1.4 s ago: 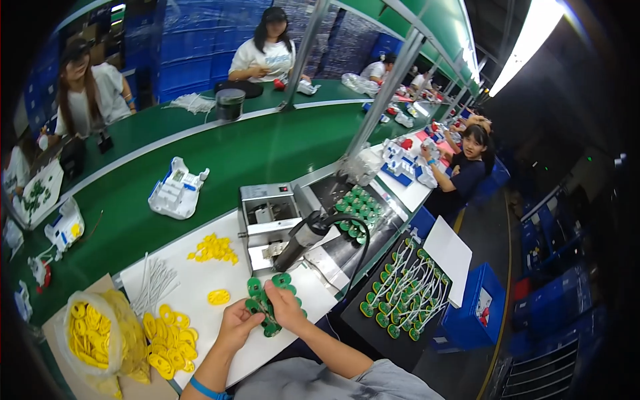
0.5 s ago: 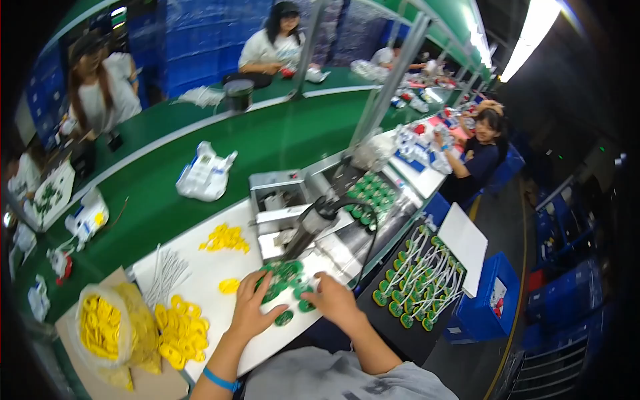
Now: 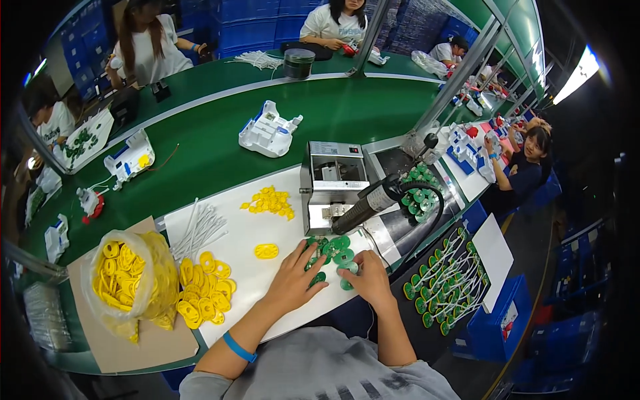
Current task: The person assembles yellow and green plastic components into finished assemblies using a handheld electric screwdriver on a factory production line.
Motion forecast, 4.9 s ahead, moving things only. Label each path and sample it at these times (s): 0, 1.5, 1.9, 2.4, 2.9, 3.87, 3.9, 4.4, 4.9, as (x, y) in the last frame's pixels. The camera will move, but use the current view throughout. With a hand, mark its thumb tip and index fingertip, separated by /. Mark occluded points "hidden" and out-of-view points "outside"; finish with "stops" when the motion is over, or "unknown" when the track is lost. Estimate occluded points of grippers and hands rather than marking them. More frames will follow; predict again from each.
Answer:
bunch of green circuit boards: (331, 256) (319, 257) (320, 257) (316, 259) (322, 256) (315, 260) stops
green oval circuit board: hidden hidden hidden hidden hidden (359, 259) (363, 263) (367, 274) (367, 274)
left hand: (326, 286)/(325, 257) (280, 294)/(282, 289) (270, 282)/(266, 280) (268, 283)/(265, 293) (243, 269)/(250, 280) (226, 277)/(237, 266) (232, 283)/(238, 268) outside outside
right hand: (344, 269)/(358, 259) (294, 266)/(290, 292) (286, 266)/(284, 276) (291, 263)/(283, 277) (263, 274)/(260, 282) (309, 286)/(316, 273) (308, 293)/(314, 278) (374, 386)/(376, 382) outside

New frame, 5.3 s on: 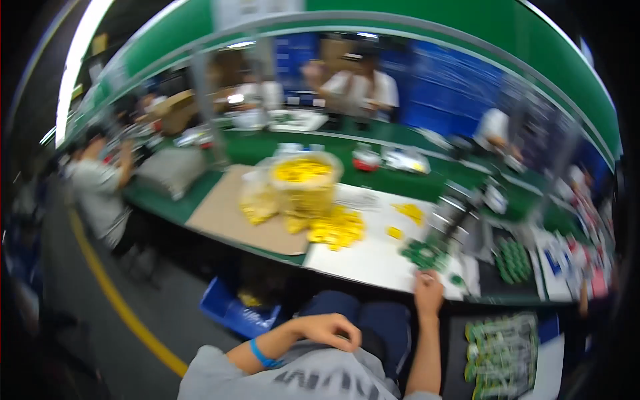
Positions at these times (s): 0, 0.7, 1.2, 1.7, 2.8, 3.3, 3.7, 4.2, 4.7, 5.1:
yellow oval plastic housing: (395, 233) (395, 233) (397, 243) (396, 249) (398, 253) (403, 269) (404, 274) (411, 277) stops
green oval circuit board: (425, 266) (425, 266) (407, 256) (410, 248) (400, 270) (413, 271) (407, 271) (412, 273) (414, 277) (414, 278)
left hand: (353, 349)/(351, 349) (353, 257)/(359, 254) (412, 227)/(418, 209) (422, 232)/(427, 210) (435, 231)/(435, 209) (417, 232)/(422, 211) (414, 234)/(421, 214) (416, 230)/(420, 219) (411, 229)/(413, 232) (410, 230)/(412, 232)
right hand: (420, 275)/(424, 277) (397, 247)/(399, 247) (425, 239)/(425, 230) (437, 229)/(438, 223) (438, 237)/(438, 236) (429, 230)/(430, 231) (420, 231)/(422, 231) stops

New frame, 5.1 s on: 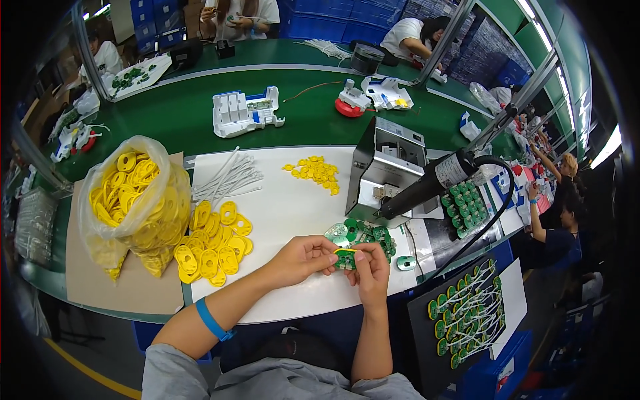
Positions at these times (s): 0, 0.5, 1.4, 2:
green oval circuit board: (346, 260) (336, 263) (313, 263) (315, 268)
black electric screwdriver: (430, 183) (430, 183) (453, 183) (436, 176)
left hand: (335, 259)/(338, 255) (342, 270)/(342, 251) (321, 271)/(321, 259) (324, 277)/(324, 263)
right hand: (359, 251)/(354, 250) (347, 258)/(344, 255) (442, 184)/(439, 175) (424, 182)/(438, 157)

